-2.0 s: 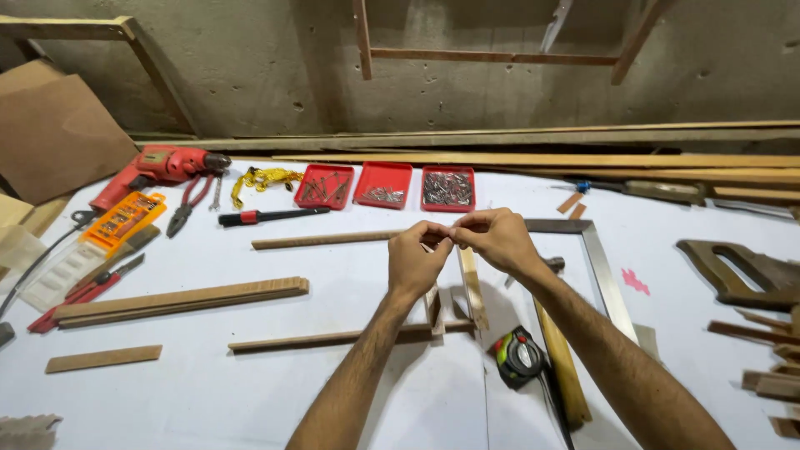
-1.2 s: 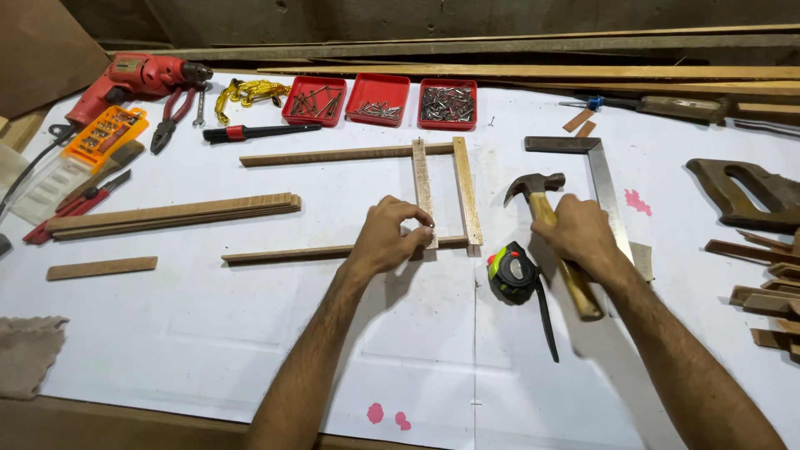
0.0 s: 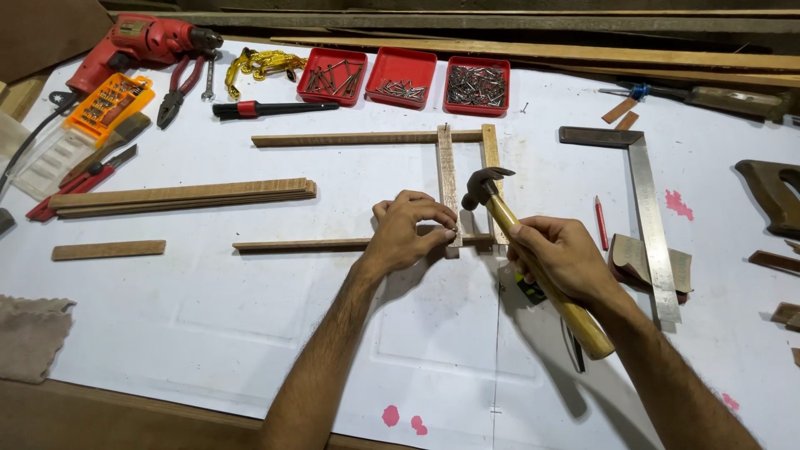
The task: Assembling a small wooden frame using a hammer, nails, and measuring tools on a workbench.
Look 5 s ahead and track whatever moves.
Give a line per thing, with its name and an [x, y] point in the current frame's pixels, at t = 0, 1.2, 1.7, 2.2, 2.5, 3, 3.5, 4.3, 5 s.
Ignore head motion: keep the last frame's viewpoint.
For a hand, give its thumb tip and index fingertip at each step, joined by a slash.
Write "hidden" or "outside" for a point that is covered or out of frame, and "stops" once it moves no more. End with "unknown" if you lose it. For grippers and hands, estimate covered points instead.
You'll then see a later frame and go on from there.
claw hammer with wooden handle: [535, 260] [533, 270] [533, 271] [532, 273] [532, 275] [530, 276] [529, 276] [529, 280] [534, 281]
right hand: [513, 230]/[504, 235] [506, 241]/[501, 244] [505, 245]/[503, 247] [502, 248]/[500, 249] [502, 248]/[500, 250] [500, 251]/[499, 252] stops

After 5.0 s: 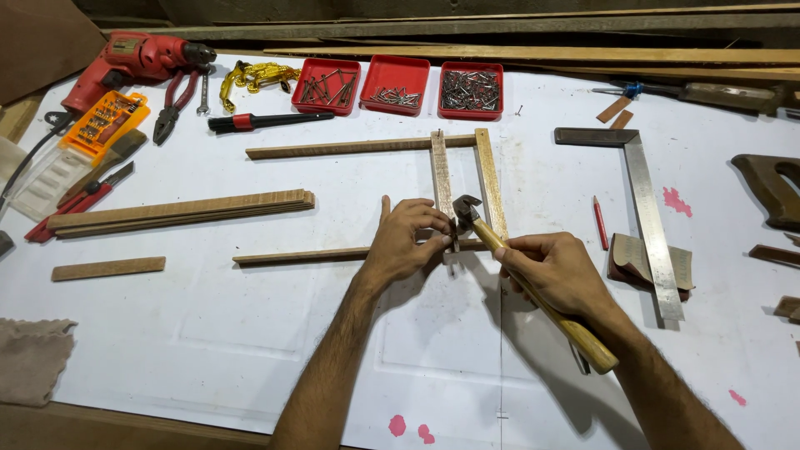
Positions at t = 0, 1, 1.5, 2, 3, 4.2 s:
claw hammer with wooden handle: [531, 281] [531, 305] [521, 316] [520, 316] [516, 321] [508, 321]
small nail: [450, 238] [451, 243] [449, 243] [448, 242] [441, 258] hidden
left hand: [448, 242]/[446, 239] [451, 249]/[449, 243] [450, 252]/[449, 244] [447, 254]/[446, 243] [441, 271]/[435, 231] [435, 267]/[426, 224]
right hand: [500, 257]/[501, 256] [510, 280]/[502, 267] [500, 287]/[491, 280] [496, 286]/[490, 286] [489, 288]/[491, 304] [489, 278]/[486, 293]

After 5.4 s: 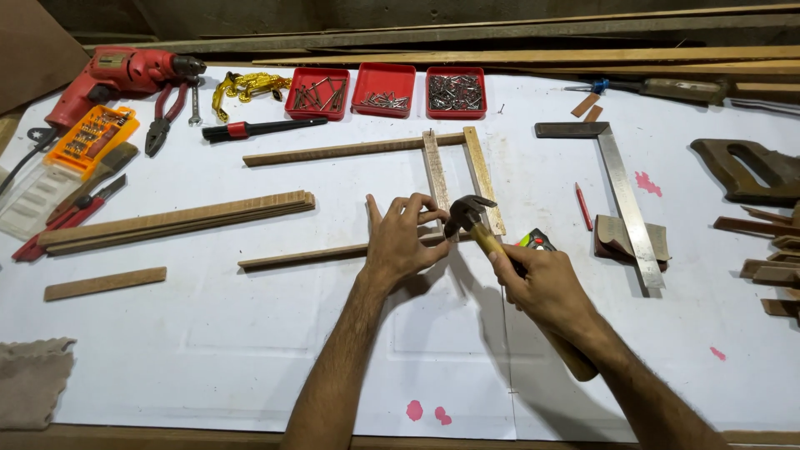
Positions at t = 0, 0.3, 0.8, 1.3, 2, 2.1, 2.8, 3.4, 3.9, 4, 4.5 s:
claw hammer with wooden handle: [520, 283] [522, 285] [533, 270] [559, 237] [548, 209] [547, 209] [553, 213] [545, 206] [495, 197] [493, 195] [491, 184]
small wooden frame with two crosspieces: [404, 194] [404, 196] [406, 196] [408, 197] [407, 196] [406, 196] [399, 218] [388, 226] [393, 221] stops
left hand: [446, 247]/[433, 208] [446, 248]/[432, 210] [447, 253]/[443, 207] [449, 238]/[454, 229] [450, 236]/[454, 228] [452, 236]/[453, 229] [453, 244]/[435, 218] [429, 186]/[415, 186] [434, 181]/[424, 184] [434, 181]/[425, 180] [436, 181]/[431, 181]
right hand: [494, 258]/[490, 262] [494, 258]/[492, 269] [512, 244]/[506, 252] [534, 218]/[543, 207] [529, 203]/[546, 191] [530, 204]/[545, 195] [477, 216]/[492, 200] [526, 196]/[540, 189] [469, 167]/[465, 164] [462, 161]/[461, 168] [467, 153]/[465, 161]

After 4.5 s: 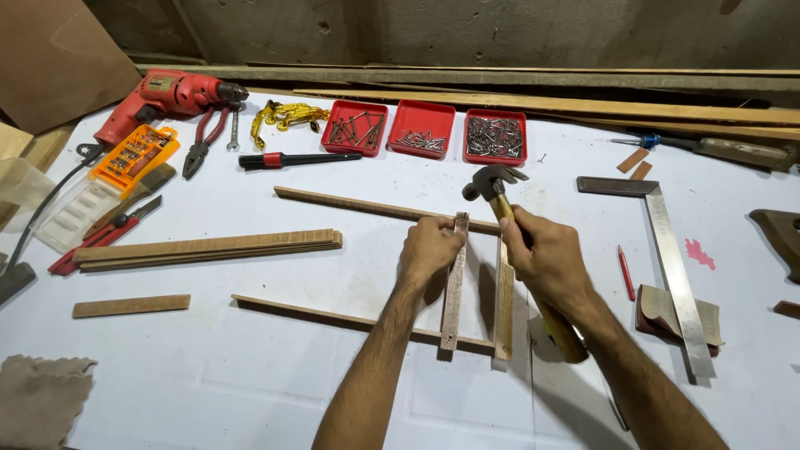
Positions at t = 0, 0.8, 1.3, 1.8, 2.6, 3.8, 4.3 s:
claw hammer with wooden handle: [526, 257] [553, 263] [564, 263] stops
small wooden frame with two crosspieces: [418, 271] [417, 277] [417, 283] [410, 246] [408, 265] stops
stack of long wooden strips: [208, 250] [208, 250] [208, 250] [208, 250] [208, 250] [185, 252] [186, 258]
left hand: [465, 236]/[459, 233] [465, 242]/[456, 247] [458, 252]/[454, 263] [432, 196]/[429, 196] [367, 276]/[345, 251] [259, 266]/[261, 237] [254, 261]/[259, 238]
right hand: [503, 221]/[499, 225] [528, 232]/[537, 216] [543, 252]/[560, 232] [496, 289]/[519, 288] [464, 263]/[470, 264] [298, 264]/[299, 233] [302, 258]/[303, 236]

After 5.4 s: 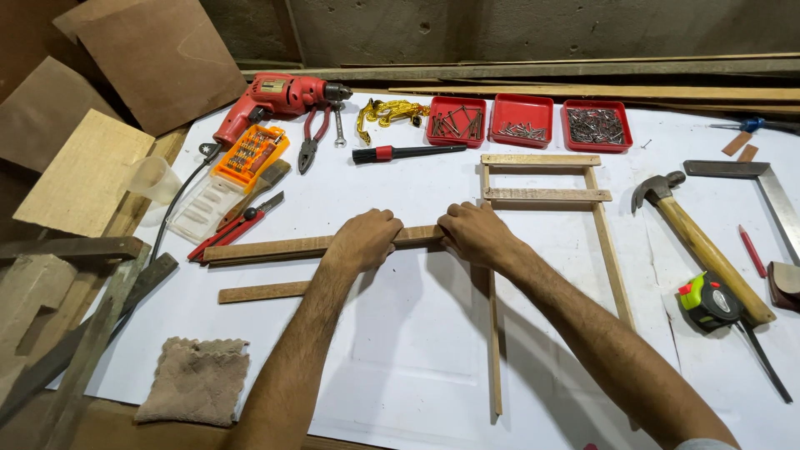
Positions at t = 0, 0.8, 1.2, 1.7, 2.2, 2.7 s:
left hand: [390, 246]/[392, 234] [507, 257]/[488, 245] [502, 256]/[489, 239] [497, 248]/[490, 243] [500, 248]/[492, 239] [502, 276]/[490, 274]
right hand: [441, 243]/[447, 232] [613, 256]/[626, 260] [616, 258]/[625, 271] [608, 251]/[617, 264] [606, 252]/[616, 264] [601, 251]/[610, 253]

